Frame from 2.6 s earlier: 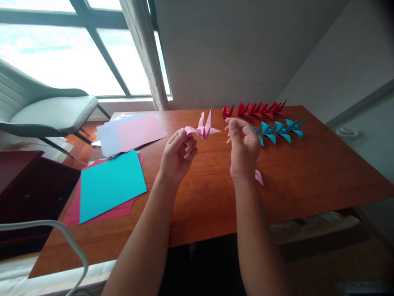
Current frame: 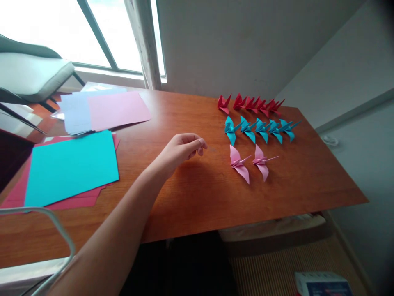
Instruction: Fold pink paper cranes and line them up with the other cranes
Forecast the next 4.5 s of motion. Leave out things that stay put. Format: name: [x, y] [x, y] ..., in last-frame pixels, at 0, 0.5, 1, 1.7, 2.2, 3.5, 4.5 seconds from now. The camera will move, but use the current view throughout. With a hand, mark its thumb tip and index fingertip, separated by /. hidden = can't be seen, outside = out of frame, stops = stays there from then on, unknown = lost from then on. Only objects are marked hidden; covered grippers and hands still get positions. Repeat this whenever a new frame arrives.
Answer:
left hand: [207, 142]/[207, 150] [207, 143]/[207, 151] [209, 146]/[208, 153] [179, 121]/[179, 133] [181, 122]/[179, 134] [182, 123]/[176, 137] [180, 125]/[176, 140]

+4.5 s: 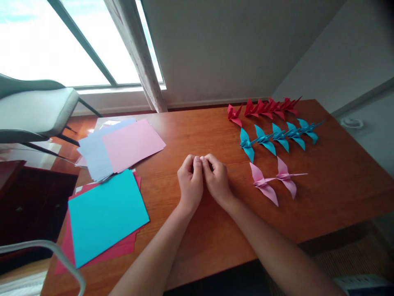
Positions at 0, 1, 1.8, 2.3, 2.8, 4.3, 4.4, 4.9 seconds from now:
turquoise paper crane: [247, 145] [247, 145] [247, 145] [246, 146] [240, 137] stops
turquoise paper crane: [264, 140] [264, 140] [264, 140] [264, 140] [264, 140] [264, 140] [264, 140] [268, 132]
left hand: [200, 157]/[198, 173] [201, 155]/[199, 168] [203, 154]/[200, 168] [205, 154]/[202, 168] [205, 155]/[203, 169] stops
right hand: [201, 158]/[204, 171] [202, 156]/[205, 168] [266, 136]/[263, 133] [259, 139]/[254, 139] [253, 134]/[247, 136] [288, 131]/[282, 132] [285, 135]/[280, 134] [281, 130]/[274, 130]

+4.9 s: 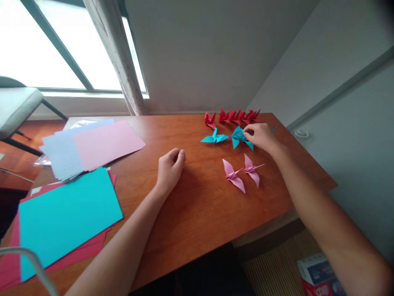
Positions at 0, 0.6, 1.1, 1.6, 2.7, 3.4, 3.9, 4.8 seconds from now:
turquoise paper crane: [248, 141] [248, 141] [248, 141] [248, 141] [256, 133] hidden hidden [250, 132]
right hand: [246, 133]/[242, 134] [243, 133]/[238, 132] [241, 133]/[237, 132] [255, 133]/[252, 131] [262, 130]/[259, 130] [242, 128]/[241, 128] [241, 130]/[237, 131] [252, 124]/[249, 125]

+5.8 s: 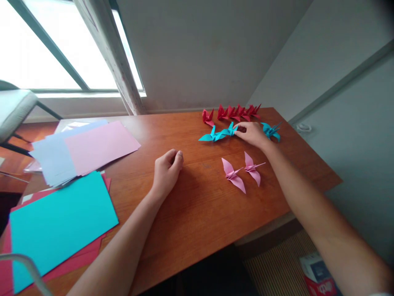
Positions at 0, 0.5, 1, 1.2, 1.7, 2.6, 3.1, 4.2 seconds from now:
right hand: [236, 132]/[233, 130] [252, 128]/[249, 125] [256, 129]/[256, 126] [260, 128]/[257, 127] [256, 123]/[253, 122] [253, 123]/[250, 123] [278, 119]/[275, 120] [278, 122]/[275, 123]

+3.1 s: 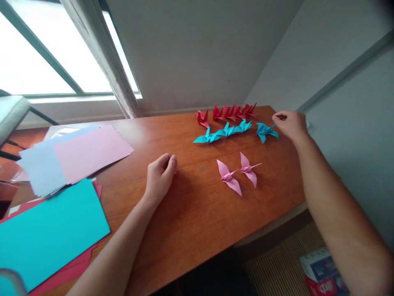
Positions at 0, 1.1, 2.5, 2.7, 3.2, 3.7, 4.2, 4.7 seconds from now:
turquoise paper crane: [262, 132] [262, 124] [256, 124] stops
turquoise paper crane: [272, 132] [272, 132] [272, 132] [272, 132] [278, 133] [276, 118] [270, 120] [268, 120]
right hand: [274, 118]/[271, 119] [274, 121]/[271, 122] [282, 127]/[277, 123] [281, 128]/[277, 125] [289, 127]/[284, 126] [288, 117]/[286, 115] [280, 116]/[277, 114] [277, 115]/[274, 114]

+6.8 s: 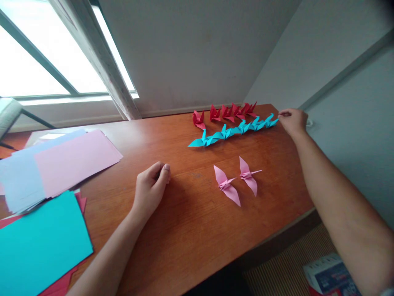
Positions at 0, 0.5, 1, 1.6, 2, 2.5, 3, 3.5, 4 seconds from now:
right hand: [281, 117]/[278, 115] [284, 117]/[282, 115] [286, 118]/[284, 116] [282, 118]/[280, 116] [281, 118]/[278, 116] [286, 118]/[283, 116] [286, 125]/[283, 123] [283, 121]/[280, 120] [283, 121]/[279, 119]

